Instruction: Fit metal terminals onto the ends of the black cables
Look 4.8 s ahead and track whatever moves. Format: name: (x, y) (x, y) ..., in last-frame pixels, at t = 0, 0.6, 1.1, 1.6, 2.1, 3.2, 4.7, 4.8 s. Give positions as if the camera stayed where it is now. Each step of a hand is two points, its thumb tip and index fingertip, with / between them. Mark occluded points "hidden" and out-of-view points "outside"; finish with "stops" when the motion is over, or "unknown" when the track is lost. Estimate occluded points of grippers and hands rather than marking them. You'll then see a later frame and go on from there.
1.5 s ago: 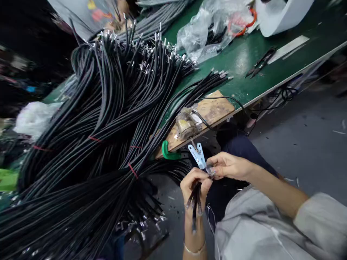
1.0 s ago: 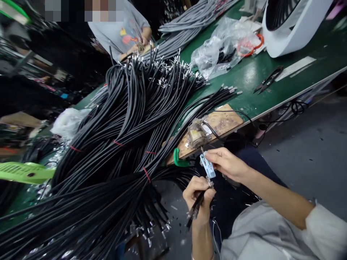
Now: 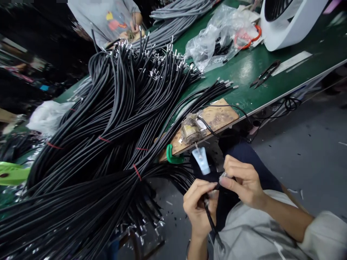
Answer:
left hand: (215, 189)/(217, 185) (221, 188)/(222, 193) (215, 181)/(214, 182) (207, 182)/(212, 200) (210, 186)/(212, 191) (212, 184)/(209, 187) (208, 183)/(213, 204) (207, 182)/(211, 205)
right hand: (219, 177)/(227, 188) (217, 173)/(234, 184) (216, 171)/(218, 183) (216, 165)/(211, 174) (210, 179)/(214, 181) (214, 147)/(207, 160) (215, 171)/(211, 180) (214, 182)/(210, 179)

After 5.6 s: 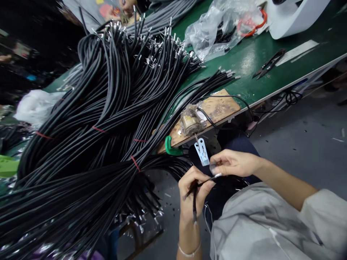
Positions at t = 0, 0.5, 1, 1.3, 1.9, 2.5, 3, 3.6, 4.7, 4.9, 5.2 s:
left hand: (214, 180)/(211, 184) (207, 173)/(205, 176) (213, 178)/(215, 180) (222, 181)/(216, 181) (208, 178)/(211, 181) (210, 175)/(213, 190) (220, 170)/(221, 170) (220, 170)/(223, 171) (211, 173)/(212, 176) stops
right hand: (211, 175)/(217, 176) (203, 142)/(195, 156) (219, 151)/(216, 154) (211, 191)/(208, 188) (213, 171)/(214, 180) (213, 173)/(207, 161) (225, 163)/(226, 154) (225, 161)/(222, 152) (214, 163)/(219, 169) (215, 160)/(219, 172) (217, 158)/(217, 159)

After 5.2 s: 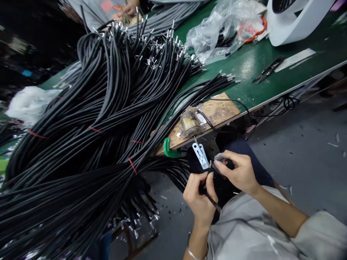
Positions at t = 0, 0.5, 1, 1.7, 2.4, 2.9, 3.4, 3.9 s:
left hand: (209, 174)/(211, 178) (214, 171)/(216, 176) (203, 172)/(209, 185) (205, 182)/(203, 186) (213, 177)/(215, 185) (213, 180)/(215, 181) (208, 177)/(213, 192) (207, 176)/(214, 190)
right hand: (215, 161)/(215, 162) (220, 164)/(216, 157) (209, 168)/(215, 178) (193, 146)/(198, 158) (220, 169)/(221, 170) (217, 172)/(216, 180) (215, 176)/(211, 159) (213, 174)/(211, 172)

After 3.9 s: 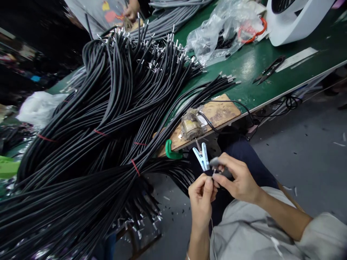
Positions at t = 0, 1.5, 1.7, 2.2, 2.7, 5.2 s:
bundle of black cables with red tie: (136, 168) (134, 167) (135, 168) (135, 168) (125, 167) (118, 143)
left hand: (209, 177)/(216, 191) (214, 190)/(216, 190) (196, 189)/(202, 191) (181, 191)/(183, 189) (161, 155)/(155, 143) (247, 202)/(240, 192)
right hand: (215, 175)/(213, 173) (219, 153)/(212, 156) (219, 154)/(216, 159) (218, 157)/(217, 158) (228, 183)/(222, 182) (261, 195)/(248, 178)

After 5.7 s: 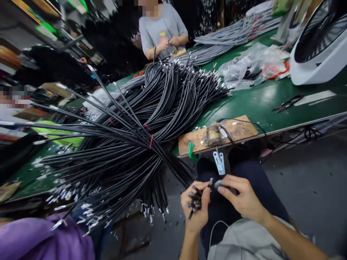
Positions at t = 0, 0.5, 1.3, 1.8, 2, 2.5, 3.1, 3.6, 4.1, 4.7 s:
bundle of black cables with red tie: (151, 142) (147, 143) stops
left hand: (207, 189)/(209, 187) (216, 191)/(217, 188) (215, 184)/(216, 202) (218, 188)/(222, 192) (220, 188)/(224, 191) (221, 190)/(218, 193) (222, 184)/(222, 185) (226, 197)/(229, 194) (223, 191)/(222, 195) (223, 189)/(221, 204)
right hand: (218, 189)/(216, 191) (218, 179)/(219, 187) (219, 190)/(218, 184) (219, 180)/(224, 186) (222, 182)/(222, 186) (214, 156)/(223, 166) (227, 151)/(217, 165) (226, 195)/(225, 191) (226, 183)/(223, 188) (224, 182)/(227, 186)

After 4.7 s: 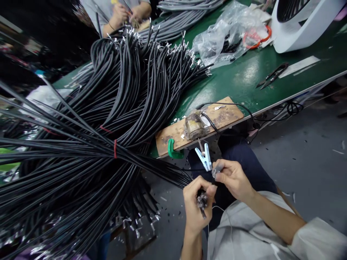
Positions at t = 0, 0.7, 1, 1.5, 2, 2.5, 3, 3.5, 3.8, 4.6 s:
left hand: (213, 183)/(212, 197) (217, 182)/(215, 185) (210, 178)/(208, 179) (213, 180)/(213, 180) (215, 184)/(215, 180) (210, 182)/(214, 183) (215, 183)/(218, 192) (209, 184)/(214, 195) (210, 183)/(215, 190) (208, 179)/(207, 180)
right hand: (213, 176)/(217, 178) (210, 154)/(213, 160) (203, 144)/(199, 159) (217, 143)/(209, 155) (214, 174)/(217, 180) (213, 170)/(212, 175) (214, 163)/(213, 161) (208, 176)/(211, 177) (212, 175)/(212, 176) (201, 143)/(199, 156)

